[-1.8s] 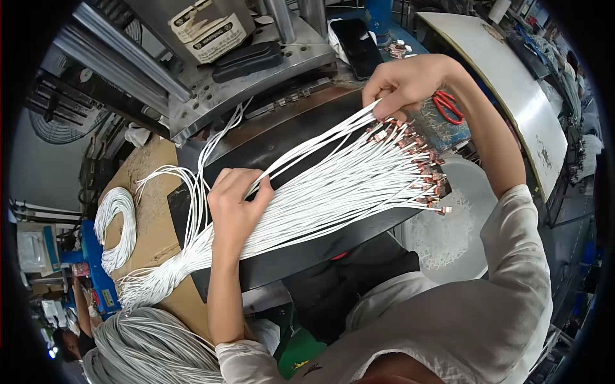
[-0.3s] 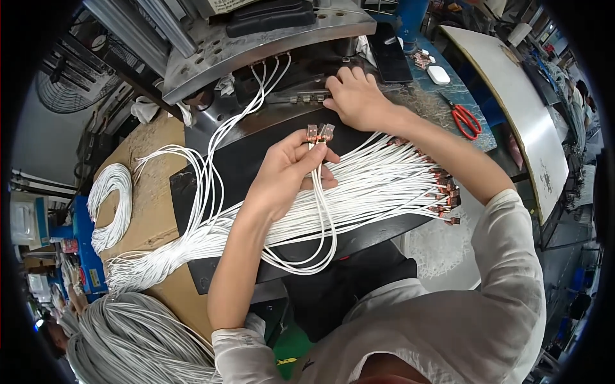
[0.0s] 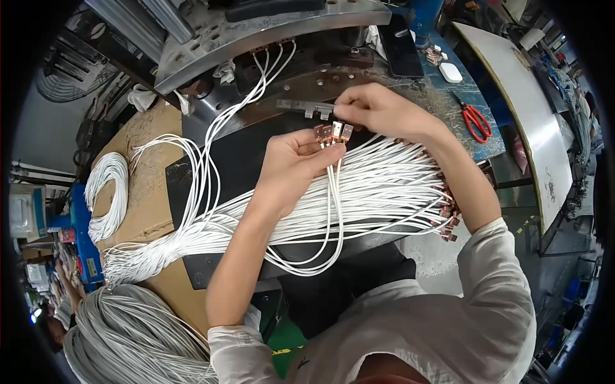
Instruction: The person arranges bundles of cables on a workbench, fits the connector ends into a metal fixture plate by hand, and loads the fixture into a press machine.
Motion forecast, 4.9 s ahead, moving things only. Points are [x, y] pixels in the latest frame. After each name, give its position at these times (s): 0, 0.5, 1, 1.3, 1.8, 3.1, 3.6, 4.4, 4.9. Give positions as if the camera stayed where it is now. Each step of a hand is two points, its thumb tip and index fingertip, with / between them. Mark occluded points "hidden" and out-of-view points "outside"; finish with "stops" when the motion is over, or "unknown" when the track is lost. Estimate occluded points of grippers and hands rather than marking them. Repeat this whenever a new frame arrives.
metal fixture plate: [315, 108] [319, 95] [322, 107] [322, 114] [331, 116] [337, 112] [337, 112] [312, 79] hidden
metal fixture plate: hidden [276, 43] [276, 43] [276, 43] [276, 43] [287, 48] [318, 81] [323, 82] [325, 82]
bunch of four white cables: [207, 154] [207, 154] [207, 154] [207, 154] [207, 154] [206, 161] [197, 160] stops
bunch of four white cables: [312, 269] [318, 267] [319, 266] [318, 269] [321, 267] [323, 244] [323, 244] [329, 185] [277, 170]
left hand: [342, 146]/[343, 140] [344, 140]/[343, 136] [341, 136]/[343, 138] [343, 143]/[344, 145] [345, 138]/[345, 143] [297, 81]/[292, 78] [173, 134]/[157, 124] [385, 152]/[360, 140] [302, 80]/[290, 88]
right hand: [340, 116]/[344, 111] [342, 100]/[338, 114] [345, 112]/[340, 117] [346, 120]/[340, 118] [352, 133]/[343, 115] [315, 40]/[315, 30] [349, 79]/[346, 74] [347, 60]/[344, 61] outside

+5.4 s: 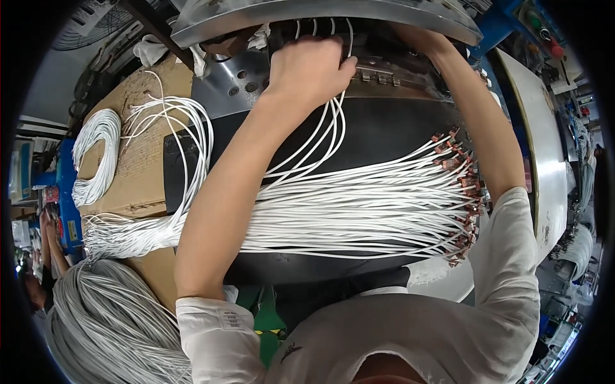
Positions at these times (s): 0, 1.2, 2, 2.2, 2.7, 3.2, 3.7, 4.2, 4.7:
bunch of four white cables: [298, 168] [291, 168] [291, 168] [291, 168] [291, 168] [291, 168] [292, 184] [238, 136] [238, 136]
bunch of four white cables: hidden hidden hidden hidden hidden hidden hidden [324, 175] [312, 137]
left hand: [348, 63]/[331, 60] [259, 264]/[260, 260] [282, 339]/[263, 334] [268, 332]/[251, 325] [252, 295]/[243, 287] [282, 333]/[275, 326] [365, 167]/[380, 149] [317, 179]/[312, 163] [280, 132]/[277, 130]
right hand: [382, 12]/outside [420, 245]/[401, 228] [403, 282]/[401, 284] [387, 294]/[386, 295] [367, 316]/[367, 318] [407, 332]/[412, 330] [389, 345]/[386, 327] [436, 160]/[434, 133] [421, 137]/[427, 140]

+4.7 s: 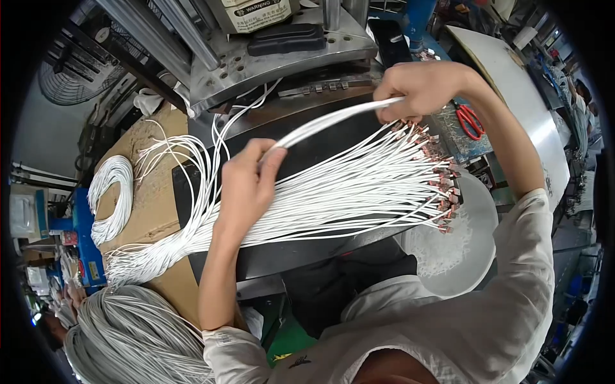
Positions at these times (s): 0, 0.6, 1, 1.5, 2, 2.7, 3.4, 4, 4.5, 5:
metal fixture plate: hidden hidden hidden hidden hidden [276, 50] [276, 50] [276, 50] [292, 65] [309, 81]
metal fixture plate: [319, 88] [319, 88] [319, 88] [316, 98] [312, 95] [314, 105] [326, 116] [327, 126] [336, 118] [336, 118]
bunch of four white cables: [219, 154] [219, 154] [219, 154] [219, 154] [219, 154] [219, 154] [219, 154] [219, 154] [224, 148] [233, 157]
bunch of four white cables: [283, 144] [316, 146] [332, 219] [310, 261] [318, 259] [322, 259] [324, 259] [329, 261] [336, 246] [336, 246]
left hand: [258, 144]/[257, 145] [339, 150]/[341, 155] [405, 136]/[408, 147] [338, 148]/[339, 144] [341, 142]/[338, 140] [335, 137]/[336, 137] [332, 140]/[335, 151] [335, 139]/[338, 155] [293, 82]/[291, 77] [275, 134]/[269, 141]
right hand: [372, 122]/[382, 124] [420, 105]/[425, 112] [387, 108]/[379, 110] [335, 105]/[342, 89] [336, 101]/[331, 117] [337, 115]/[333, 119] [347, 135]/[339, 120] [349, 139]/[339, 123] [321, 45]/[318, 34] [353, 60]/[353, 50]

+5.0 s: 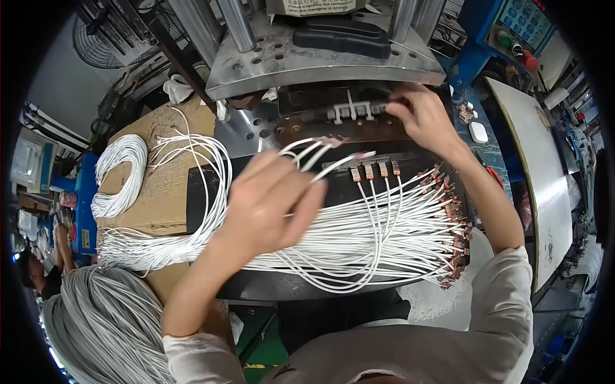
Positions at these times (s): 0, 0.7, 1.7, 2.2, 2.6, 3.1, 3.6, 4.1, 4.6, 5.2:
metal fixture plate: [348, 112] [356, 125] stops
metal fixture plate: [370, 162] [368, 160] [346, 103] [332, 73] hidden hidden hidden hidden hidden hidden
bunch of four white cables: [255, 178] [218, 170] stops
bunch of four white cables: [341, 286] [358, 261] [299, 198] [303, 197] [303, 197] [303, 197] [294, 204] [237, 160] stops
bunch of four white cables: hidden hidden hidden hidden hidden hidden hidden [317, 213] [314, 179] [361, 203]
left hand: [304, 165]/[296, 170] [407, 239]/[390, 199] [345, 105]/[327, 107] [326, 323]/[333, 286] [262, 299]/[274, 296] [268, 301]/[272, 294] [338, 198]/[338, 174] [317, 217]/[311, 200] [293, 178]/[288, 178] [406, 207]/[395, 217]
right hand: [395, 98]/[397, 87] [406, 158]/[399, 148] [352, 66]/[348, 50] [424, 349]/[397, 338] [417, 283]/[406, 275] [405, 279]/[383, 271] [366, 306]/[348, 284] [367, 178]/[357, 163] [418, 165]/[427, 163] [471, 178]/[469, 182]

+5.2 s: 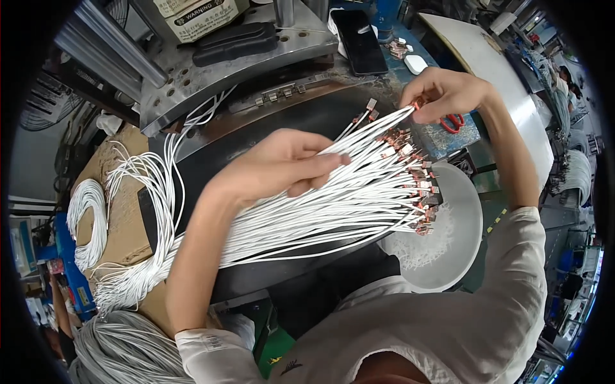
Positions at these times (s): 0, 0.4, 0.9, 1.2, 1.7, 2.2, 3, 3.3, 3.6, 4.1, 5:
metal fixture plate: [279, 94] [279, 94] [270, 95] [277, 111] [263, 113] [274, 108] [272, 128] [278, 137] [282, 118] [288, 116] [288, 116]
bunch of four white cables: [173, 163] [173, 163] [173, 163] [173, 163] [173, 163] [173, 163] [173, 163] [173, 163] [173, 163] [176, 164] [157, 181]
bunch of four white cables: [298, 171] [308, 243] [282, 282] [286, 284] [290, 280] [292, 278] [294, 280] [299, 280] [306, 263] [303, 259] [303, 259]
left hand: [342, 161]/[337, 175] [381, 137]/[387, 149] [297, 149]/[305, 156] [300, 153]/[299, 152] [307, 154]/[306, 152] [297, 149]/[296, 146] [288, 146]/[298, 151] [302, 157]/[306, 163] [282, 152]/[276, 151] [246, 88]/[244, 73] [212, 189]/[196, 172]
right hand: [413, 113]/[414, 118] [354, 112]/[332, 108] [295, 94]/[293, 68] [296, 117]/[301, 106] [289, 113]/[287, 127] [297, 111]/[295, 123] [304, 146]/[294, 128] [306, 146]/[298, 127] [308, 122]/[295, 106] [268, 34]/[263, 21] [354, 99]/[346, 90]

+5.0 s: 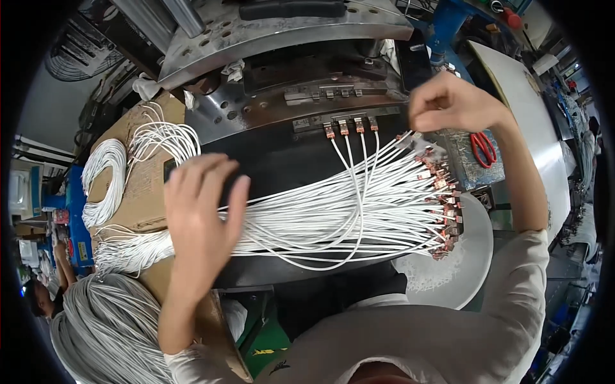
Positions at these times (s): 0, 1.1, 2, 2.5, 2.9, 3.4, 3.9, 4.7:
bunch of four white cables: [322, 261] [285, 181] [270, 185] stops
bunch of four white cables: hidden hidden hidden hidden hidden hidden [295, 183] [292, 163]
left hand: [247, 175]/[234, 154] [313, 77]/[299, 82] [254, 289]/[269, 284] [256, 281]/[249, 274] [338, 242]/[341, 215] [282, 210]/[269, 183] [281, 192]/[276, 182] [269, 166]/[264, 161]
right hand: [403, 115]/[397, 104] [326, 36]/[320, 23] [412, 260]/[396, 251] [399, 249]/[375, 244] [389, 342]/[340, 304] [413, 228]/[407, 158] [405, 166]/[401, 142] [381, 165]/[378, 152]

